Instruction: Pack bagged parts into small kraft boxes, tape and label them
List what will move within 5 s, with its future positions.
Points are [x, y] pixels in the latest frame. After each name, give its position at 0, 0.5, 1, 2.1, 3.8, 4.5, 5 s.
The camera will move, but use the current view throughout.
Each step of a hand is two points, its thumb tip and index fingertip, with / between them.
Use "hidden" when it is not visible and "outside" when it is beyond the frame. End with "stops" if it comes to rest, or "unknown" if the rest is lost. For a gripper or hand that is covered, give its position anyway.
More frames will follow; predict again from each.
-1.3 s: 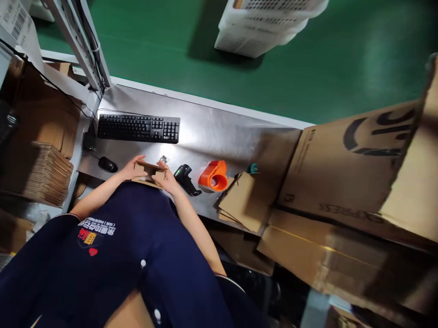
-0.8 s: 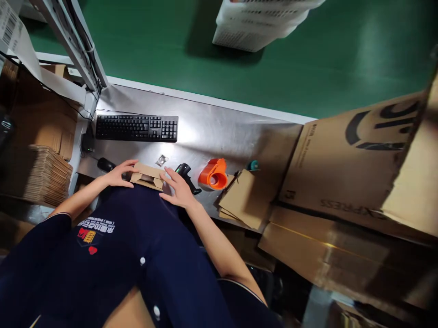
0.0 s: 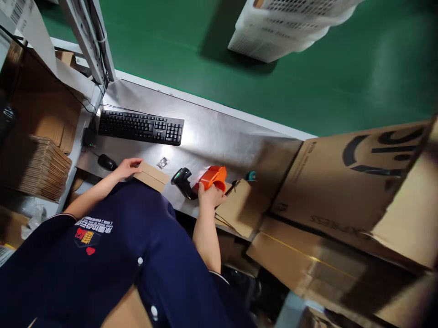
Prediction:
small kraft box: [151, 176] [146, 177] [145, 172] [143, 172] [141, 161] [148, 162] [148, 169]
orange tape dispenser: [212, 179] [159, 177] [160, 184] [157, 180] [175, 181] [218, 164] [210, 169]
left hand: [143, 171]/[144, 161] [147, 172]/[150, 164] [147, 167]/[147, 173] [140, 165]/[146, 162] [151, 173]/[160, 174] [137, 175]/[140, 151] unknown
right hand: [203, 177]/[205, 181] [160, 187]/[164, 189] [162, 194]/[166, 196] [157, 186]/[166, 192] [161, 185]/[166, 187] [197, 166]/[202, 158] [160, 165]/[159, 155]

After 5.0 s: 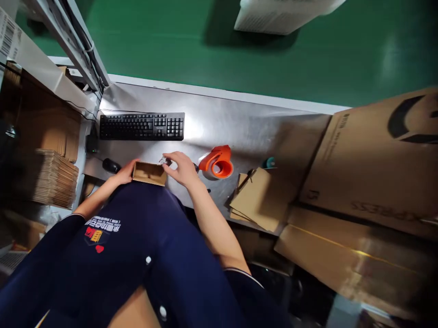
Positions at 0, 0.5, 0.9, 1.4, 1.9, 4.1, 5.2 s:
small kraft box: [152, 170] [153, 176] [153, 176] [154, 176] [157, 177] [148, 174] [160, 175]
orange tape dispenser: [217, 163] [217, 163] [217, 163] [215, 163] [219, 156] [156, 178] [190, 194]
right hand: [163, 165]/[160, 155] [162, 176]/[163, 168] [166, 189]/[161, 178] [191, 170]/[202, 167] [219, 160]/[212, 163] [157, 183]/[166, 188] [184, 196]/[191, 201]

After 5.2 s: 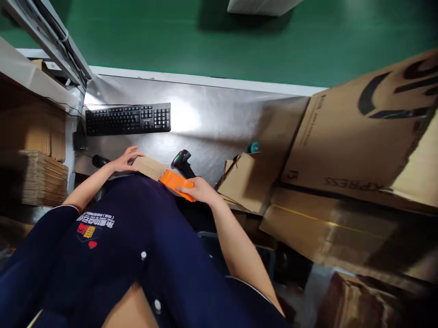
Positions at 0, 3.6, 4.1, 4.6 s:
small kraft box: [149, 168] [142, 180] stops
orange tape dispenser: [177, 184] hidden [215, 162] [215, 162]
white shipping label: hidden outside [141, 138] [146, 162]
left hand: [139, 171]/[142, 156] outside [134, 166]/[133, 162] [139, 162]/[137, 165]

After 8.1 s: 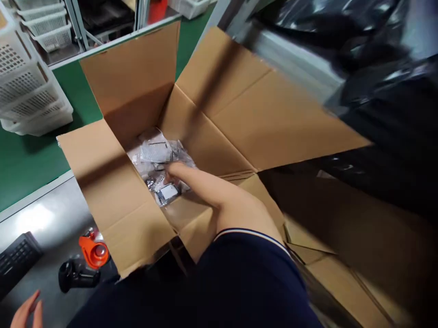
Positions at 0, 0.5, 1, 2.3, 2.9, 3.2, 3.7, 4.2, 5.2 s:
part in bluish antistatic bag: hidden hidden [167, 180] outside outside outside outside outside outside

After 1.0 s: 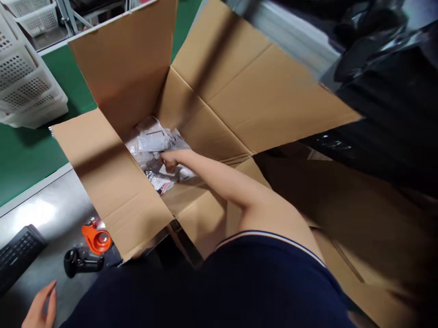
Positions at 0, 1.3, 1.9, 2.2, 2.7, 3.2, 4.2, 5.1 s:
part in bluish antistatic bag: [166, 169] outside outside outside outside outside [16, 327] [32, 309]
left hand: [55, 297]/[58, 278] outside outside outside outside outside/[20, 321] [24, 322]/[23, 307] [39, 309]/[35, 294]
right hand: [162, 167]/[161, 162] outside outside outside outside outside outside [28, 309]/[33, 310]

